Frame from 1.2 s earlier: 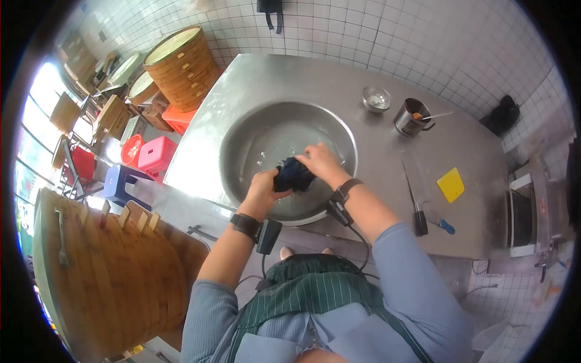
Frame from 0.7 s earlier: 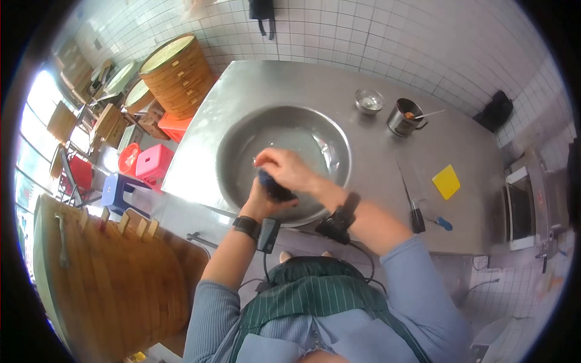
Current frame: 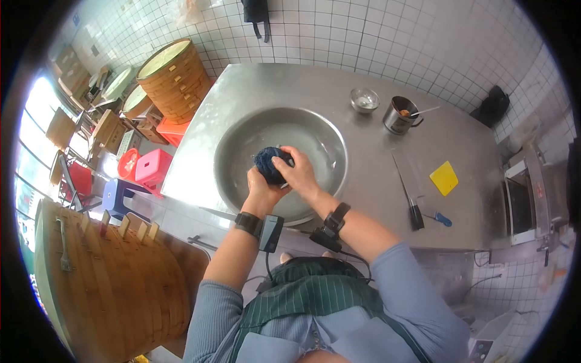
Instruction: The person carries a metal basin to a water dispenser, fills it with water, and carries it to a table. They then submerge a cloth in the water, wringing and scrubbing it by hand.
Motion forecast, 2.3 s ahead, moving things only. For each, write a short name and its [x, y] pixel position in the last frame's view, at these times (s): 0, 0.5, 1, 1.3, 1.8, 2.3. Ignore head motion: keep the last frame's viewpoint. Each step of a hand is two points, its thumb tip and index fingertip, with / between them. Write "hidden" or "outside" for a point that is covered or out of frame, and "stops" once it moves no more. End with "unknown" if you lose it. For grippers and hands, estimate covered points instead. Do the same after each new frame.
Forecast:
left hand: [262, 163]/[278, 156] [275, 162]/[287, 163] [283, 171]/[294, 172] [297, 179]/[300, 178] [301, 184]/[299, 178] [259, 150]/[277, 147]
right hand: [275, 160]/[282, 149] [274, 155]/[280, 157] [279, 152]/[273, 154] [270, 170]/[266, 146] [275, 163]/[272, 159] [260, 165]/[260, 153]

